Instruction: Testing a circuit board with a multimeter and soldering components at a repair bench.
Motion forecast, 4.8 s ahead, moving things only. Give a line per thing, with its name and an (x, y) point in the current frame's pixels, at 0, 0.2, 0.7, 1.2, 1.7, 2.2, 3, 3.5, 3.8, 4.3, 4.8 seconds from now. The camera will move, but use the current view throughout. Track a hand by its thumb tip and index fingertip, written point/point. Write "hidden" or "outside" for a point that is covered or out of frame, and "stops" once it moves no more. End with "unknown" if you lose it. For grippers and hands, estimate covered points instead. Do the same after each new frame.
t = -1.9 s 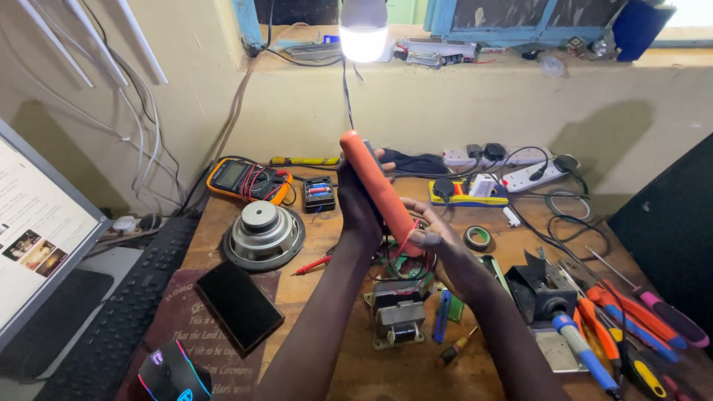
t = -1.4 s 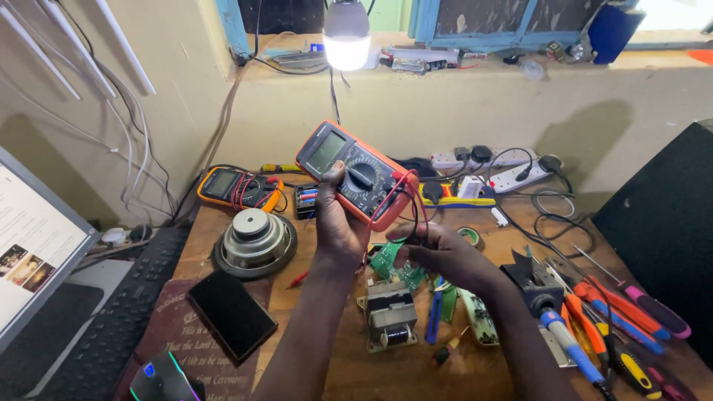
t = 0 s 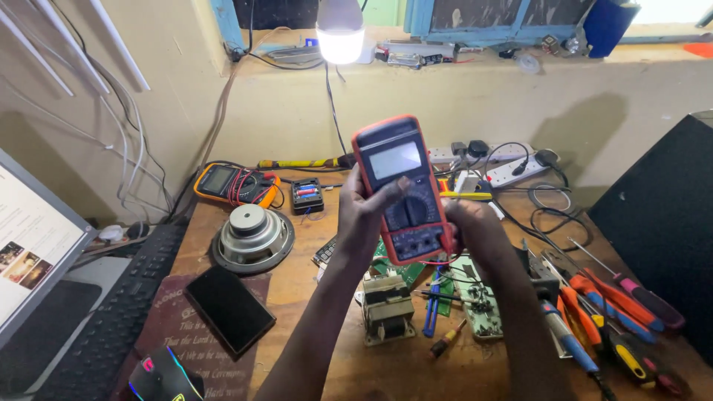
red multimeter with test leads: (402, 190) (385, 186) (388, 181) (395, 181) (397, 187) (358, 169) (512, 195) hidden hidden hidden hidden
thin piece of solder wire: hidden hidden hidden hidden hidden hidden hidden (460, 213) (536, 204) (511, 203) (443, 191)
left hand: (414, 183)/(397, 159) (401, 191)/(375, 174) (383, 165)/(376, 169) (430, 190)/(388, 182) (407, 219)/(389, 167) (395, 189)/(345, 159) (488, 193)/(469, 176) unknown
right hand: (443, 205)/(444, 221) (451, 197)/(442, 214) (404, 228)/(400, 247) (406, 240)/(417, 256) (441, 209)/(449, 227) (406, 198)/(407, 164) (436, 250)/(440, 226) (460, 215)/(458, 211) (543, 206)/(539, 203) (519, 200)/(520, 194) (440, 184)/(437, 181)

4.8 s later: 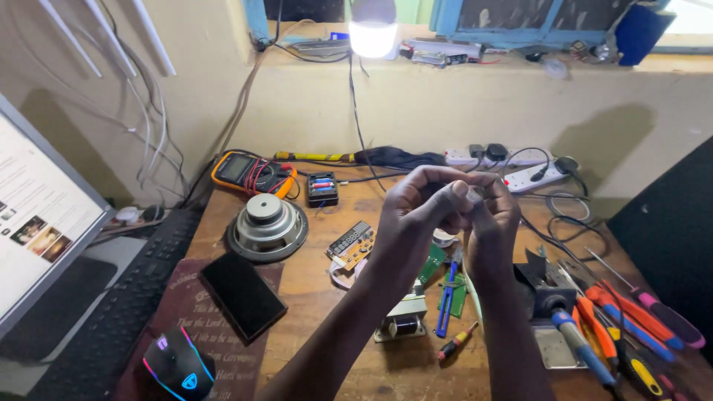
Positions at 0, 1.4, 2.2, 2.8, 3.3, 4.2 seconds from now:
green circuit board: (430, 262) (430, 262) (430, 262) (430, 262) (411, 269) (411, 272)
thin piece of solder wire: (468, 190) (401, 265) hidden hidden hidden hidden
left hand: (463, 186)/(466, 176) (399, 264)/(392, 246) (395, 286)/(384, 271) (400, 283)/(385, 276) (392, 275)/(377, 296) (376, 276)/(390, 282)
right hand: (463, 183)/(460, 181) (406, 265)/(406, 248) (398, 285)/(396, 262) (386, 335)/(402, 282) (402, 367)/(421, 319) (387, 365)/(412, 325)

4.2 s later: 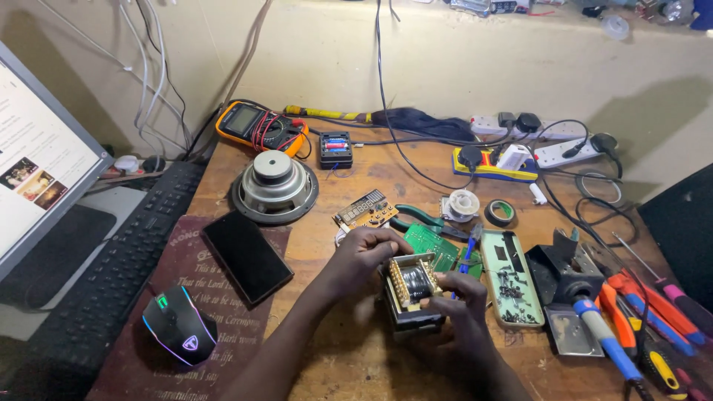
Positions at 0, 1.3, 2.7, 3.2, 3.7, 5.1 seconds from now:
green circuit board: (430, 247) (406, 232) (427, 253) stops
blue and grey soldering iron: (606, 339) (606, 339) (606, 339) (606, 339) (606, 339) outside
thin piece of solder wire: hidden hidden (464, 221) (429, 227) (460, 241) (430, 252)
left hand: (395, 249)/(409, 256) (383, 215)/(388, 209) (465, 233)/(461, 220) (422, 225)/(424, 221) (458, 253)/(450, 225) (426, 256)/(422, 258)
right hand: (398, 341)/(431, 304) (397, 281)/(424, 242) (479, 216)/(481, 212) (430, 231)/(436, 206) (451, 246)/(458, 238) outside/(695, 364)

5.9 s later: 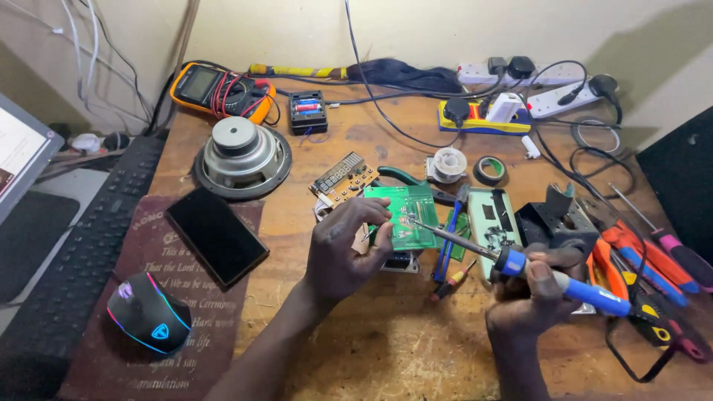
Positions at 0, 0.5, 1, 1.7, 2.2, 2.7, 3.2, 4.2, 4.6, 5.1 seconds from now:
blue and grey soldering iron: (557, 282) (557, 273) (709, 335) outside (560, 278) (535, 312) (532, 316) (531, 323) (535, 324) (539, 325)
thin piece of solder wire: (394, 221) (394, 224) (398, 224) (436, 220) (383, 219) (393, 232) stops
left hand: (387, 224)/(383, 228) (386, 224)/(382, 232) (394, 227)/(389, 231) (429, 225)/(425, 224) (375, 222)/(372, 226) (386, 230)/(379, 233) (389, 233)/(381, 237) stops
right hand: (537, 268)/(542, 267) (549, 248)/(532, 258) (673, 300)/(681, 303) outside (539, 269)/(541, 248) (511, 303)/(520, 285) (505, 299)/(514, 289) (500, 303)/(509, 292) (507, 305)/(514, 294) (509, 307)/(516, 294)

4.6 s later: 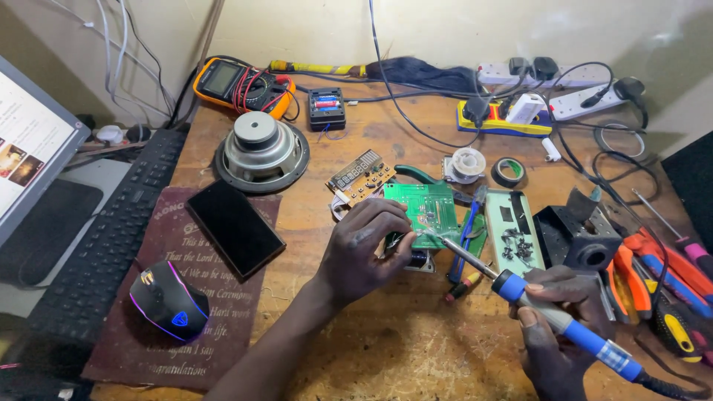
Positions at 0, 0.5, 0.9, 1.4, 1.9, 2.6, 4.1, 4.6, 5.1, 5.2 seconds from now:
right hand: (528, 306)/(536, 295) (530, 308)/(538, 295) (527, 299)/(541, 286) (522, 293)/(530, 281) (521, 295)/(527, 282) (519, 294)/(526, 281) (519, 295)/(526, 283) (522, 293)/(530, 281) (525, 296)/(535, 283) (526, 296)/(537, 285)

